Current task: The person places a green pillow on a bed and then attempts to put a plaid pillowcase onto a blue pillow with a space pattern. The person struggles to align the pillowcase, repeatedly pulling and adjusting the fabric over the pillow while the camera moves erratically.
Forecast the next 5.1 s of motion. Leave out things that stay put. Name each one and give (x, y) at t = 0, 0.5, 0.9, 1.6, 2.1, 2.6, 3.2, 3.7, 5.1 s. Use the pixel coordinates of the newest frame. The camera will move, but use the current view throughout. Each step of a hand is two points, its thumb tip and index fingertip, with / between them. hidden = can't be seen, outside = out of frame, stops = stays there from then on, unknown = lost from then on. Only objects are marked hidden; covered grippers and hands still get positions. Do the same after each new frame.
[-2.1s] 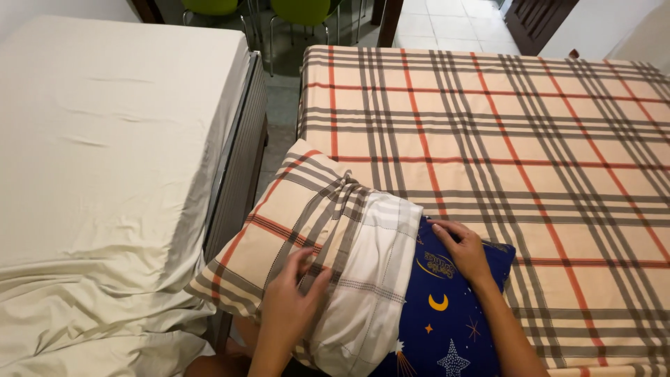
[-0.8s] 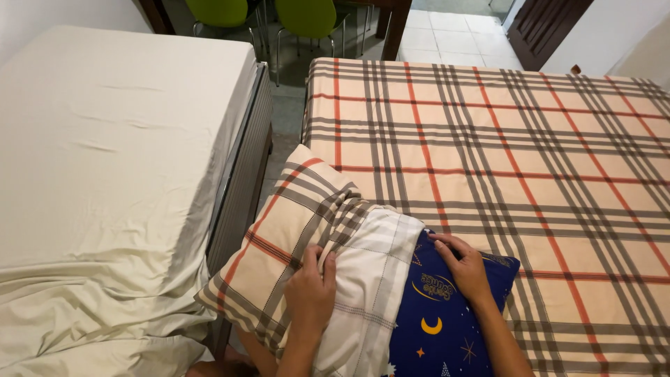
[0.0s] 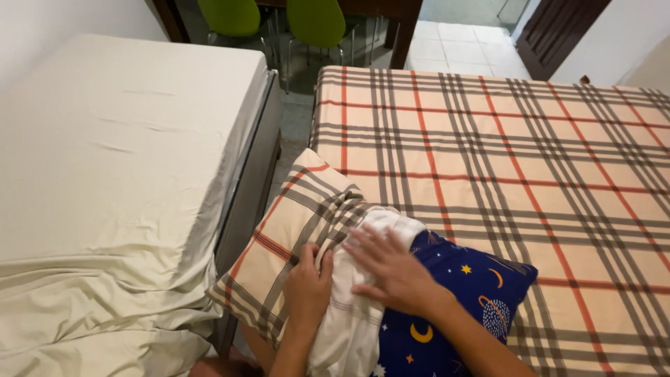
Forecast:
plaid pillowcase: (314, 251) (311, 263) (315, 259) (321, 244) (319, 253) (316, 236) (335, 202) (343, 190) (320, 250)
blue space-pattern pillow: (440, 304) (435, 306) (441, 307) (468, 278) (469, 274) (467, 256) (476, 224) (469, 218) (451, 254)
left hand: (329, 253)/(319, 255) (297, 334)/(286, 340) (300, 328)/(303, 340) (323, 204)/(312, 190) (326, 215)/(319, 194) (345, 296)/(351, 279) (382, 283)/(365, 286) (364, 250)/(365, 259) (353, 208)/(330, 181)
right hand: (353, 289)/(344, 244) (352, 279)/(342, 239) (372, 246)/(357, 216) (439, 229)/(411, 192) (401, 275)/(391, 236) (407, 244)/(407, 207) (417, 262)/(424, 237) (413, 284)/(433, 238) (391, 206)/(392, 183)

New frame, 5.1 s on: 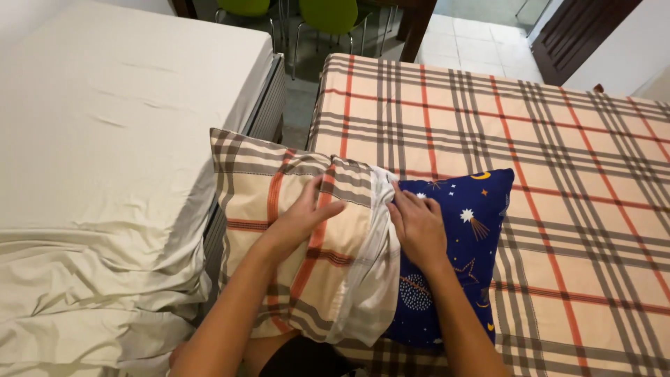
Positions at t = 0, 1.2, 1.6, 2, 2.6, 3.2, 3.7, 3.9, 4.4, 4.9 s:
plaid pillowcase: (309, 246) (312, 237) (313, 236) (311, 235) (313, 234) (302, 231) (306, 224) (303, 232) (303, 247) (301, 225)
blue space-pattern pillow: (445, 260) (441, 253) (443, 250) (444, 252) (447, 250) (440, 240) (436, 239) (434, 245) (436, 249) (439, 227)
left hand: (346, 205)/(325, 175) (336, 279)/(336, 277) (341, 325)/(340, 309) (330, 312)/(332, 308) (321, 292)/(322, 308) (285, 305)/(277, 319) (294, 254)/(295, 271) (247, 275)/(256, 271) (258, 278)/(265, 268) (302, 183)/(278, 167)
right hand: (387, 205)/(390, 181) (391, 187)/(390, 167) (392, 178)/(387, 165) (400, 179)/(395, 167) (407, 309)/(411, 272) (415, 314)/(403, 278) (354, 266)/(353, 252) (360, 287)/(352, 271) (387, 241)/(377, 228) (358, 150)/(355, 160)

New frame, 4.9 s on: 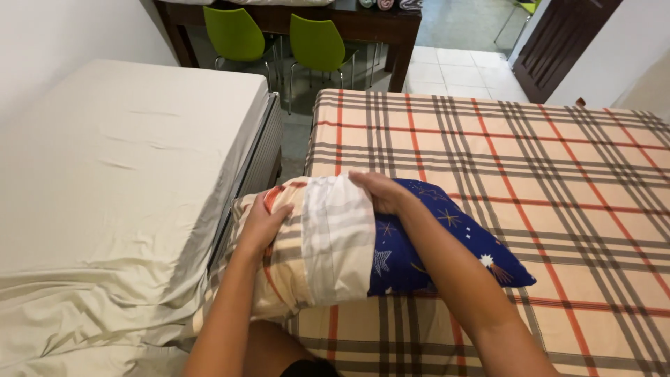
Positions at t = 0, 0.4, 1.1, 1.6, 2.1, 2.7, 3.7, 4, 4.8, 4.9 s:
plaid pillowcase: (298, 246) (300, 265) (308, 262) (308, 237) (315, 271) (308, 277) (307, 283) (313, 286) (311, 293) (313, 292)
blue space-pattern pillow: (429, 239) (426, 263) (453, 256) (430, 213) (448, 256) (442, 274) (435, 277) (441, 280) (434, 284) (435, 285)
left hand: (295, 206)/(274, 193) (307, 195)/(290, 192) (326, 255)/(322, 244) (328, 285)/(311, 265) (280, 337)/(283, 344) (274, 295)/(275, 289) (294, 287)/(277, 271) (334, 209)/(308, 195) (250, 244)/(253, 244) (251, 261)/(261, 256)
right hand: (347, 173)/(346, 182) (348, 233)/(344, 235) (416, 159)/(412, 158) (384, 270)/(381, 263) (395, 344)/(399, 344) (380, 352)/(378, 354) (360, 216)/(367, 217) (360, 221)/(364, 217) (366, 216)/(367, 218) (367, 217)/(369, 218)

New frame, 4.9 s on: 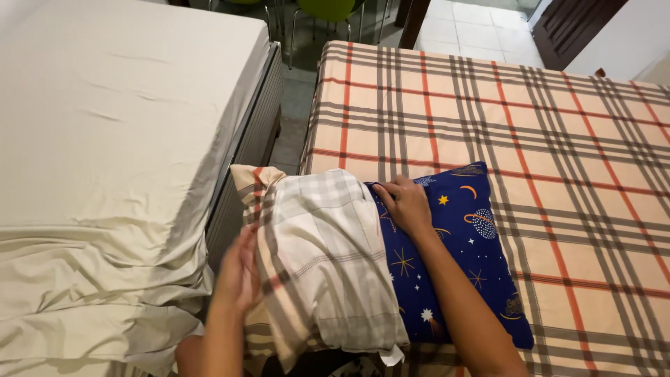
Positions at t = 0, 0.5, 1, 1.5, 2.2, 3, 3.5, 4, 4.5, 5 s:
plaid pillowcase: (316, 264) (313, 258) (303, 256) (305, 265) (312, 212) (305, 231) (308, 229) (312, 234) (287, 235) (289, 237)
blue space-pattern pillow: (442, 262) (446, 254) (438, 257) (440, 266) (448, 205) (435, 232) (437, 238) (434, 239) (416, 241) (418, 241)
left hand: (252, 229)/(263, 225) (287, 323)/(288, 349) (230, 307)/(229, 296) (278, 293)/(232, 272) (312, 263)/(280, 243) (224, 279)/(238, 267) (276, 287)/(279, 288) (304, 161)/(302, 164) (219, 162)/(225, 165) (284, 301)/(283, 280)
right hand: (375, 188)/(376, 189) (378, 181)/(377, 180) (373, 186)/(375, 178) (373, 202)/(374, 199) (393, 263)/(383, 254) (391, 304)/(385, 294) (385, 156)/(389, 150) (377, 175)/(379, 164) (384, 184)/(387, 170) (386, 177)/(388, 164)

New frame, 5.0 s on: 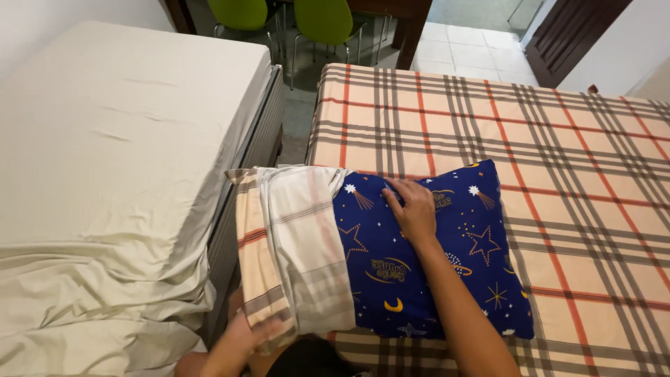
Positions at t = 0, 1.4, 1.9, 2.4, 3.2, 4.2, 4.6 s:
plaid pillowcase: (291, 251) (272, 252) (275, 259) (275, 256) (332, 221) (303, 249) (309, 249)
blue space-pattern pillow: (419, 254) (406, 246) (411, 251) (413, 256) (458, 229) (454, 248) (455, 245)
left hand: (286, 316)/(286, 295) (230, 319)/(229, 322) (247, 281)/(198, 259) (334, 295)/(306, 261) (294, 282)/(259, 266) (165, 324)/(181, 320) (192, 321)/(182, 313)
right hand: (386, 192)/(387, 179) (393, 312)/(368, 294) (353, 186)/(350, 174) (333, 199)/(345, 184) (374, 283)/(375, 285) (381, 331)/(392, 328) (385, 324)/(377, 322)

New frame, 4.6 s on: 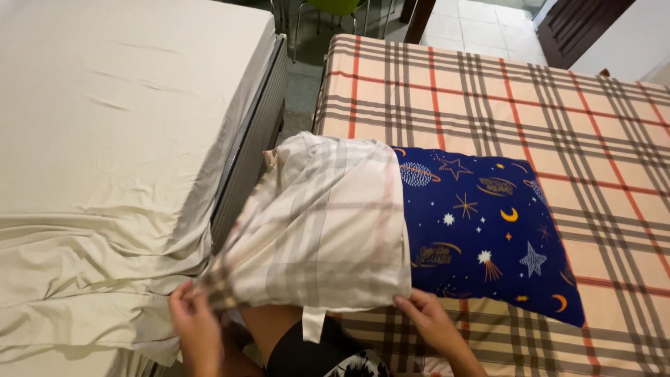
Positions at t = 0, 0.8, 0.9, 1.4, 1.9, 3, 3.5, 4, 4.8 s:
plaid pillowcase: (319, 225) (327, 225) (329, 226) (319, 234) (323, 269) (345, 190) (332, 227) (336, 226) (320, 236)
blue space-pattern pillow: (469, 225) (466, 230) (466, 230) (465, 243) (486, 279) (559, 169) (461, 221) stops
left hand: (201, 292)/(191, 284) (291, 290)/(281, 301) (294, 296)/(282, 304) (209, 282)/(198, 294) (289, 213)/(267, 187) (217, 263)/(207, 269) (278, 276)/(260, 255) (299, 261)/(297, 277) (259, 292)/(250, 304)
right hand: (394, 300)/(386, 298) (415, 247)/(409, 246) (411, 203)/(407, 198) (376, 177)/(386, 162) (378, 266)/(396, 235) (537, 194)/(509, 194) (404, 305)/(407, 291) (385, 302)/(385, 299) (362, 323)/(361, 320)

